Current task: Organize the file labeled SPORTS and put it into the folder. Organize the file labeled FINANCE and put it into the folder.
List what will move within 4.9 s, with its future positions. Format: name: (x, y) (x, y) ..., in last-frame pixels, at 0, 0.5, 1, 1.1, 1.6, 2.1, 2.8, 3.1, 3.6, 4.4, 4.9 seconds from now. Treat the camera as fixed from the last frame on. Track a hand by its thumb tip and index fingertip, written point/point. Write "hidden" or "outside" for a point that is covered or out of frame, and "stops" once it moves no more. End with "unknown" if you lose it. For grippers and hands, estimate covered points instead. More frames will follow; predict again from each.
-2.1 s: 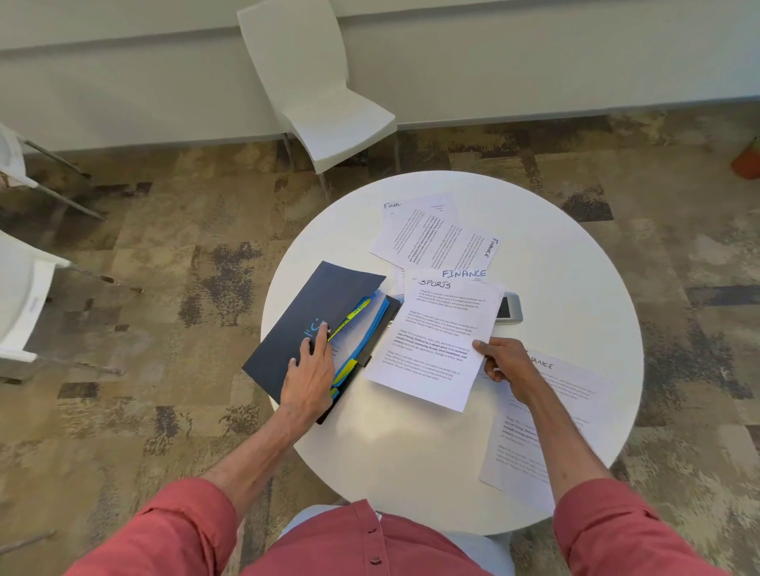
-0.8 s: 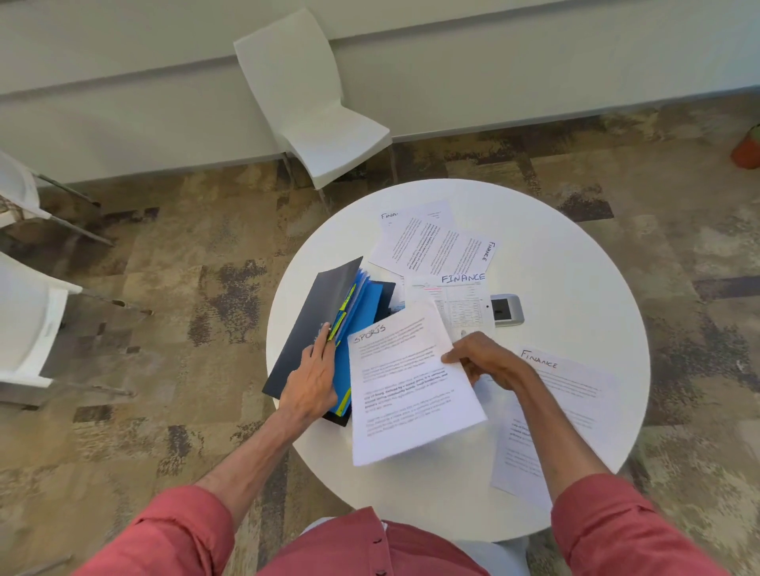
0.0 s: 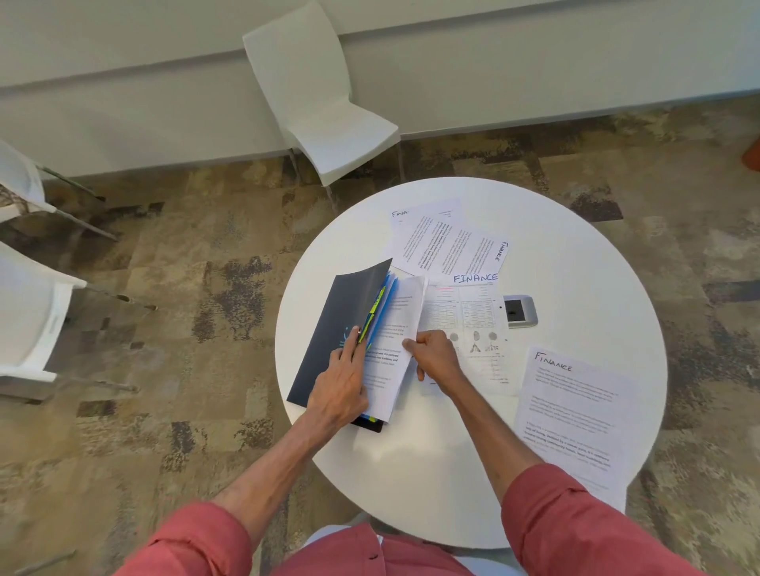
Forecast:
papers labeled SPORTS: (393, 344) (376, 336) hidden hidden hidden hidden hidden hidden hidden hidden hidden
FINANCE text sheet: (572, 425) (572, 425) (572, 425) (572, 425) (579, 433) (577, 434) (562, 399) (474, 372) (404, 352) (388, 353) (390, 350)
FINANCE sheet with diagrams: (468, 330) (468, 330) (468, 330) (468, 330) (468, 330) (468, 330) (468, 330) (468, 330) (468, 330) (461, 333) (507, 317)
left hand: (356, 384)/(365, 338) (365, 390)/(361, 336) (382, 399)/(380, 357) (389, 399)/(385, 360) (490, 416)/(507, 381) (492, 450)/(521, 409) (500, 364)/(494, 361) (435, 355)/(439, 345) (374, 342)/(379, 340) (363, 355)/(367, 347) (360, 354)/(367, 343)
right hand: (407, 344)/(410, 356) (380, 341)/(386, 353) (490, 368)/(484, 370) (511, 375)/(505, 376) (599, 409)/(607, 394) (601, 435)/(634, 428) (598, 395)/(591, 378) (511, 366)/(502, 350) (484, 336)/(512, 331) (491, 336)/(508, 334) (552, 321)/(549, 316)

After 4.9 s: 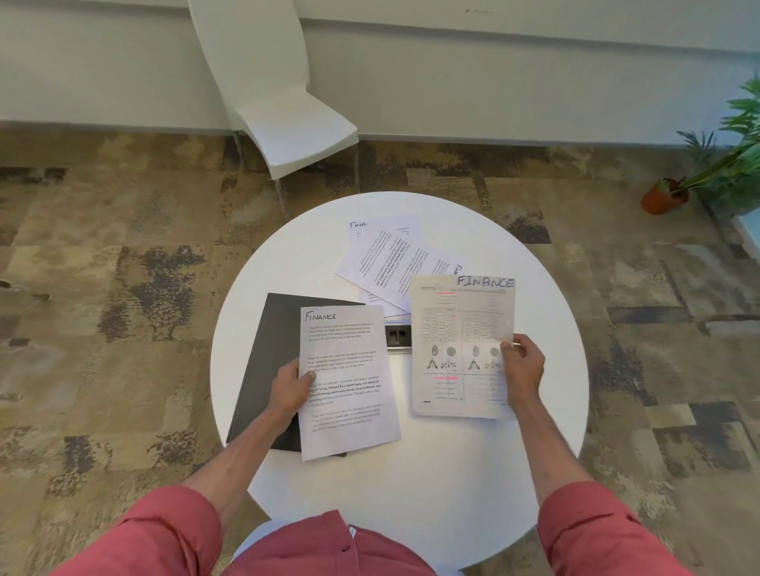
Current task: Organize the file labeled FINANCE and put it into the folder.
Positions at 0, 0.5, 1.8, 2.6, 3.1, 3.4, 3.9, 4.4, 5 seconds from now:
FINANCE text sheet: (347, 380) (332, 379) hidden hidden hidden hidden hidden (311, 390) hidden
FINANCE sheet with diagrams: (462, 346) (393, 371) (344, 375) (320, 387) (329, 392) (333, 389) (338, 388) (320, 396) hidden
FINANCE text sheet: (395, 267) (395, 267) (399, 271) (428, 354) (425, 364) (422, 369) (443, 350) (373, 378) (354, 375)
left hand: (311, 377)/(319, 365) (343, 371)/(349, 361) (306, 372)/(312, 361) (281, 384)/(288, 372) (292, 388)/(299, 377) (296, 386)/(302, 375) (300, 393)/(311, 374) (322, 388)/(331, 374) (315, 376)/(323, 362)
right hand: (502, 351)/(499, 346) (434, 360)/(432, 359) (419, 317)/(419, 295) (495, 355)/(473, 346) (485, 346)/(467, 364) (459, 371)/(463, 374) (484, 338)/(484, 334) (410, 355)/(409, 355) (389, 347)/(393, 353)

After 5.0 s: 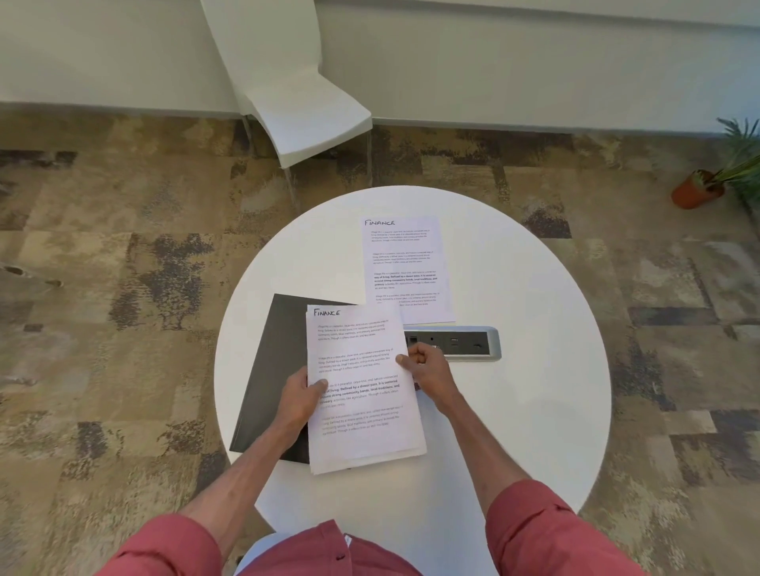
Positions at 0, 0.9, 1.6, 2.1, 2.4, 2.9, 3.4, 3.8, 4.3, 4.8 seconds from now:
FINANCE text sheet: (362, 385) (346, 383) (339, 383) (339, 382) (338, 382) (339, 382) (341, 381) (347, 392) (342, 394) hidden
FINANCE text sheet: (406, 268) (407, 265) (317, 241) (373, 257) (405, 261) (413, 260) (442, 257) (415, 341) (404, 389) (417, 421)
left hand: (322, 385)/(331, 371) (309, 386)/(318, 372) (300, 386)/(307, 373) (300, 385)/(307, 374) (299, 386)/(308, 375) (301, 383)/(306, 375) (304, 384)/(314, 370) (322, 394)/(331, 378) (343, 398)/(353, 381) (367, 408)/(374, 392)
right hand: (399, 357)/(404, 363) (420, 302)/(453, 290) (348, 283)/(345, 270) (398, 287)/(405, 282) (425, 292)/(441, 286) (432, 297)/(456, 287) (474, 280)/(479, 283) (452, 364)/(452, 356) (441, 415)/(439, 392) (449, 413)/(454, 406)

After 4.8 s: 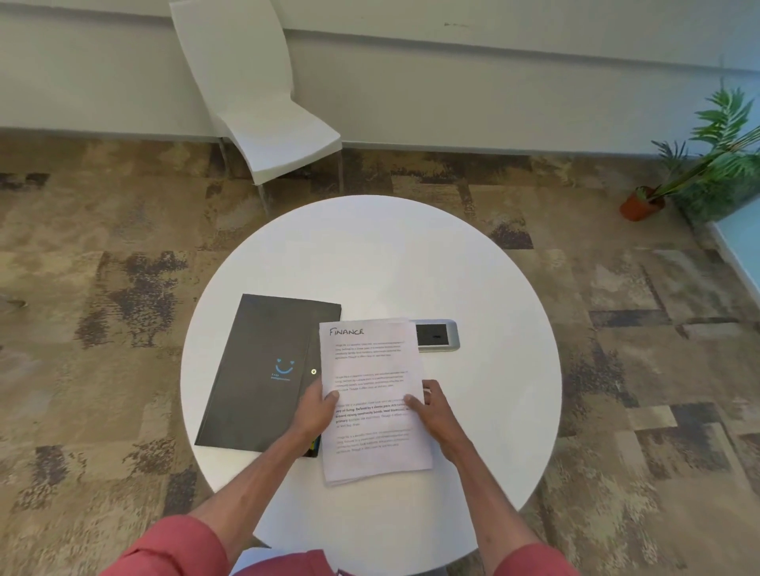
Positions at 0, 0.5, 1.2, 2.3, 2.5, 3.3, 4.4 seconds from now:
FINANCE text sheet: (374, 399) (397, 338) (405, 354) (387, 406) (384, 404) (401, 384) (394, 384)
left hand: (331, 396)/(338, 381) (349, 343)/(358, 336) (356, 359)/(366, 349) (339, 397)/(348, 396) (340, 400)/(343, 394) (321, 395)/(299, 364) (312, 394)/(295, 363)
right hand: (409, 396)/(414, 391) (431, 353)/(428, 350) (450, 379)/(447, 367) (432, 398)/(421, 394) (428, 397)/(418, 394) (442, 379)/(433, 374) (436, 386)/(429, 381)

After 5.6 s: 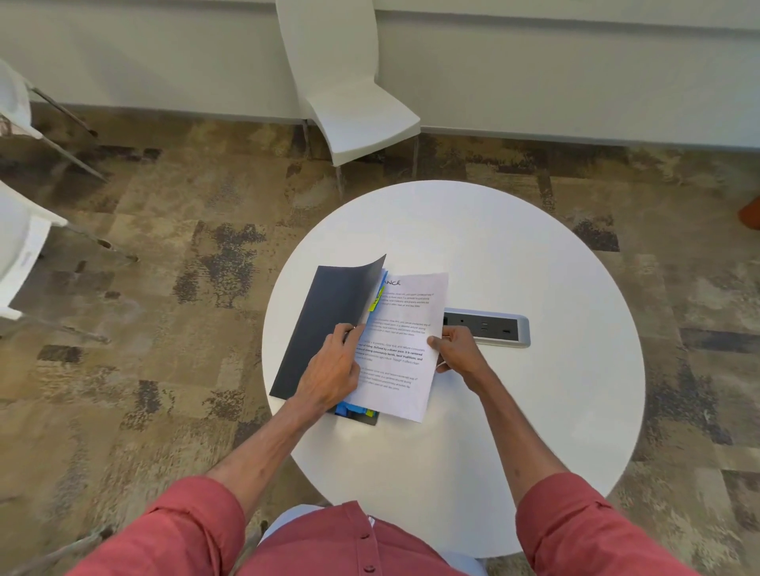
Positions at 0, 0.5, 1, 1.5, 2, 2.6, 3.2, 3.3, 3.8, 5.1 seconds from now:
dark folder with colored tabs: (327, 336) (349, 347) (371, 362) (396, 383) (408, 398) (410, 404) (423, 406) stops
FINANCE text sheet: (398, 344) (390, 350) (404, 374) hidden hidden hidden hidden hidden hidden hidden
left hand: (353, 360)/(361, 327) (374, 370)/(374, 335) (405, 391)/(400, 353) (433, 415)/(429, 374) (446, 432)/(439, 390) (452, 445)/(450, 399) (442, 454)/(447, 406) (444, 458)/(448, 409) (444, 457)/(451, 406) (445, 445)/(447, 406)
right hand: (433, 342)/(427, 343) (394, 341)/(392, 347) (418, 355)/(416, 357) (454, 408)/(454, 391) (453, 413)/(458, 397) (480, 424)/(480, 411) (495, 428)/(492, 411) (490, 430)/(493, 408) (483, 431)/(474, 418) (478, 433)/(468, 417)

